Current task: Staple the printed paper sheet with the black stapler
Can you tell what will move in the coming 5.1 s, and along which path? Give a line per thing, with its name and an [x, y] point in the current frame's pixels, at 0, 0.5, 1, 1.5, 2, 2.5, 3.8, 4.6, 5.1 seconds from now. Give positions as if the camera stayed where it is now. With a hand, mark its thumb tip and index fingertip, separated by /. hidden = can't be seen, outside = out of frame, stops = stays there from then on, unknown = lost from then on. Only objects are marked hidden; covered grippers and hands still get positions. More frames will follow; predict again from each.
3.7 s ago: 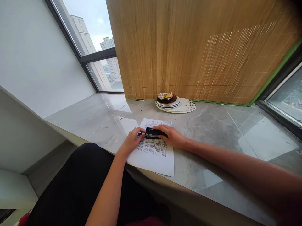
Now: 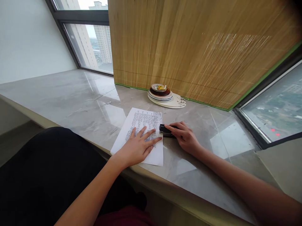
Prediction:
black stapler: [169, 131] [168, 130] [168, 131] [174, 123] [171, 123] [150, 126] [125, 122] [136, 122] [137, 123]
left hand: [153, 147]/[163, 139] [152, 147]/[162, 139] [153, 147]/[162, 139] [151, 147]/[161, 138] [117, 121]/[121, 115] [108, 123]/[110, 118] [88, 120]/[92, 117] [118, 136]/[121, 125] [118, 135]/[120, 125]
right hand: [174, 131]/[164, 125] [173, 132]/[163, 125] [175, 133]/[161, 127] [179, 125]/[175, 114] [168, 126]/[171, 122] [149, 131]/[152, 125] [122, 115]/[119, 115] [138, 128]/[136, 123] [149, 114]/[146, 122]

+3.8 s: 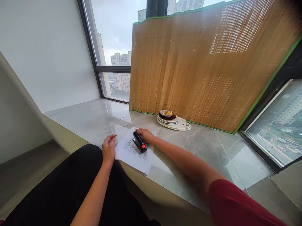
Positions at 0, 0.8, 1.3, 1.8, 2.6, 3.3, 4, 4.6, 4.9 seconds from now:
black stapler: [140, 142] [150, 142] [152, 142] [151, 142] [151, 142] [146, 147] [145, 149] [153, 138] [151, 139]
left hand: [114, 139]/[117, 136] [136, 153]/[138, 144] [136, 152]/[138, 144] [136, 152]/[137, 144] [136, 151]/[137, 144] [128, 141]/[133, 138] [132, 145]/[135, 139] [136, 145]/[136, 140] [139, 144]/[138, 142]
right hand: [138, 135]/[134, 135] [152, 147]/[151, 143] [161, 135]/[159, 142] unknown

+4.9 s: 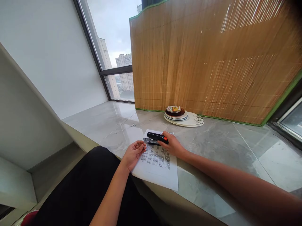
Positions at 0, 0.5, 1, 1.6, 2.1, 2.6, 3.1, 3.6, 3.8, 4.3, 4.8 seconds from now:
left hand: [145, 145]/[143, 142] [153, 153]/[148, 147] [155, 161]/[155, 151] [156, 164]/[153, 152] [158, 165]/[153, 151] [157, 159]/[152, 149] [155, 154]/[151, 149] [156, 157]/[154, 153] [156, 158]/[155, 153] [156, 157]/[155, 154] [132, 143]/[132, 143]
right hand: [158, 141]/[164, 141] [155, 154]/[154, 145] [154, 161]/[151, 159] [154, 161]/[155, 160] [155, 161]/[156, 161] [154, 159]/[150, 154] [157, 153]/[155, 153] [180, 129]/[180, 128] [180, 130]/[180, 130] [181, 129]/[182, 129] [162, 148]/[169, 152]

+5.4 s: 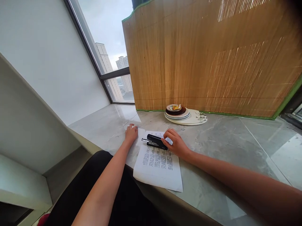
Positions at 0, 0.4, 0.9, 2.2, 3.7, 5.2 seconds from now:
left hand: [136, 129]/[138, 128] [138, 135]/[141, 135] [145, 137]/[147, 135] [144, 139]/[148, 138] stops
right hand: [163, 138]/[165, 141] [162, 139]/[163, 137] [160, 145]/[157, 138] [161, 145]/[158, 138] stops

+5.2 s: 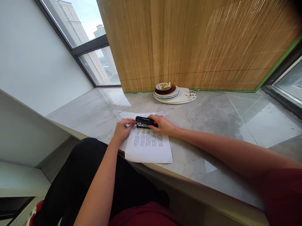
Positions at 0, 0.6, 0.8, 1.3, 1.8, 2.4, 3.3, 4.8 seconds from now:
black stapler: [146, 122] [146, 122] [146, 123] [156, 111] [165, 112] [166, 114] [160, 113] [164, 123]
left hand: [134, 124]/[137, 123] [138, 126]/[136, 117] [139, 125]/[135, 116] [133, 127]/[136, 123] [129, 126]/[131, 124] [149, 135]/[149, 124] [146, 132]/[150, 125] [154, 132]/[155, 123]
right hand: [149, 126]/[147, 121] [149, 125]/[147, 121] [149, 125]/[147, 121] [158, 115]/[155, 109] [167, 114]/[166, 109] [164, 114]/[167, 111] [159, 113]/[160, 109] [165, 123]/[158, 116]

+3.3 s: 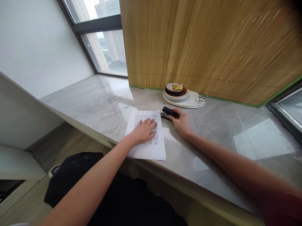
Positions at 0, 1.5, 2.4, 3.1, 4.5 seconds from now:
black stapler: [170, 114] [175, 126] [171, 126] [180, 120] [158, 119]
left hand: [155, 132]/[158, 125] [164, 133]/[165, 124] [164, 133]/[164, 127] [162, 131]/[162, 121] [119, 111]/[126, 113]
right hand: [170, 114]/[170, 110] [177, 126]/[171, 118] [175, 127]/[165, 122] [183, 121]/[181, 111] [158, 111]/[157, 106]

